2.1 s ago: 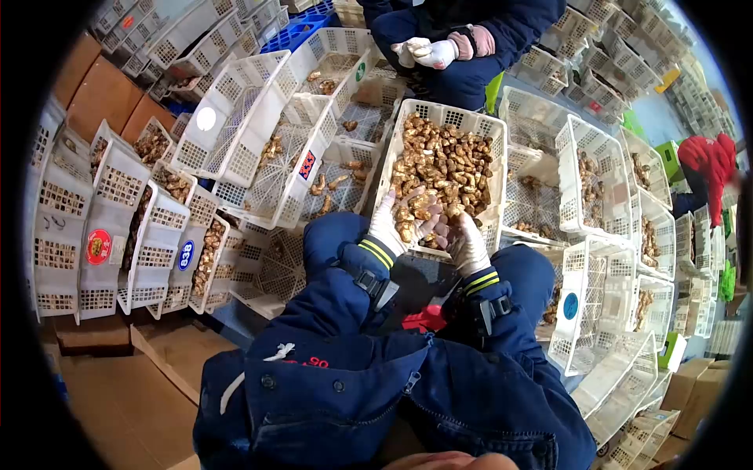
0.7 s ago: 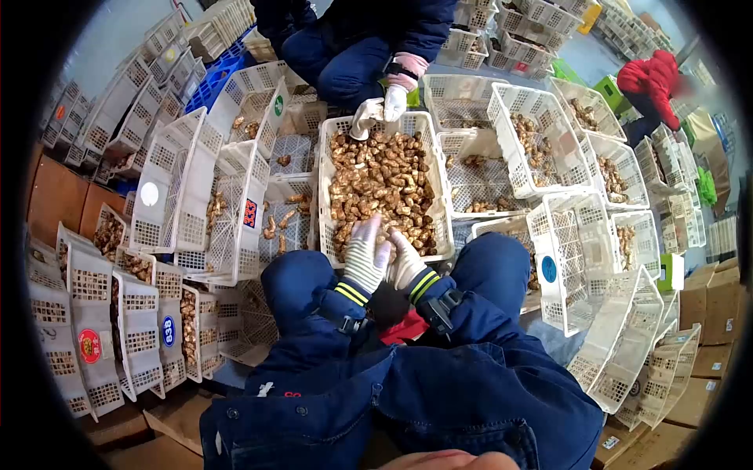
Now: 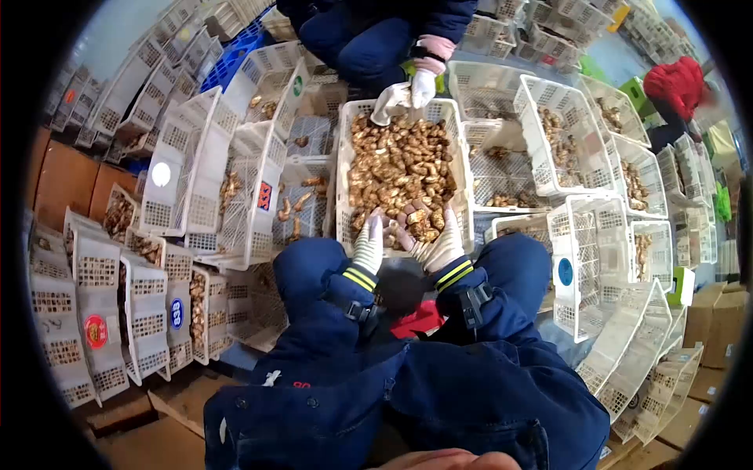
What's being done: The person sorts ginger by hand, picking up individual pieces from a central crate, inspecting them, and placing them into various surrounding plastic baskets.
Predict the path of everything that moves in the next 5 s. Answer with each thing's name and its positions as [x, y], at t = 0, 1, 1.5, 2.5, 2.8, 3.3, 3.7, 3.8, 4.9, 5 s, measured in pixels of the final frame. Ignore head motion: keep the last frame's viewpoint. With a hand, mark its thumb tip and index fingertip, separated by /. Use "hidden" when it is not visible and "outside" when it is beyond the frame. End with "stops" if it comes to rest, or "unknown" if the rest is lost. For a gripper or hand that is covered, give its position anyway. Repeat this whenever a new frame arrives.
handful of ginger pieces: [387, 230] [389, 225] [383, 222] [370, 216] [367, 219] [371, 220] [375, 224] [376, 223] [372, 224] [370, 228]
small brown ginger piece: hidden hidden [421, 195] [388, 192] [453, 171] hidden hidden hidden hidden hidden
left hand: [375, 217]/[382, 212] [376, 218]/[380, 214] [356, 215]/[356, 211] [364, 213]/[361, 206] [367, 216]/[358, 209] [375, 217]/[366, 209] [375, 219]/[368, 212] [376, 217]/[370, 211] [361, 213]/[363, 213] [362, 214]/[363, 213]
right hand: [450, 204]/[419, 202] [403, 191]/[401, 195] [418, 196]/[422, 189] [392, 187]/[387, 184] [459, 170]/[456, 162] [448, 195]/[451, 186] [407, 203]/[419, 198] [409, 198]/[418, 194] [390, 199]/[393, 196] [373, 223]/[368, 217]

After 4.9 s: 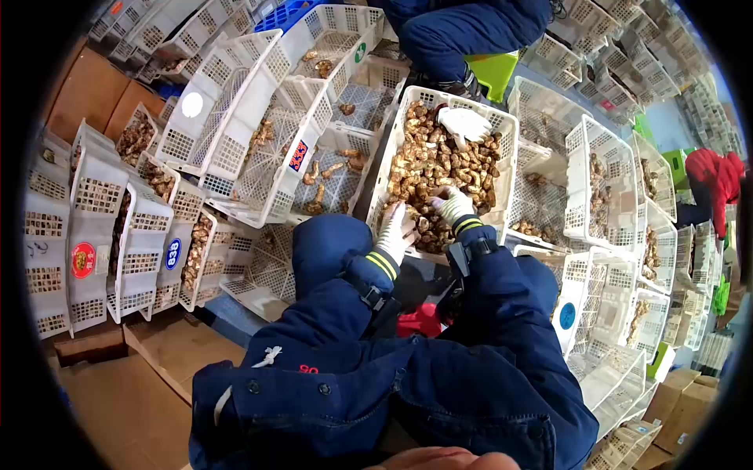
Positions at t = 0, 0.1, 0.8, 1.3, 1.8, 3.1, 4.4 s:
handful of ginger pieces: [407, 219] [405, 223] [405, 215] [407, 214] [405, 218] [411, 251] [406, 256]
knobby ginger piece: hidden hidden [444, 193] [425, 204] [429, 225] hidden hidden
left hand: [401, 205]/[401, 205] [401, 206]/[401, 205] [409, 215]/[405, 205] [418, 212]/[416, 200] [415, 211]/[417, 206] [402, 239]/[416, 240] [403, 245]/[408, 241]
right hand: [433, 199]/[436, 196] [410, 219]/[406, 211] [447, 189]/[440, 190] [437, 203]/[424, 215] [432, 220]/[427, 215] [416, 273]/[432, 246] [419, 264]/[425, 244]

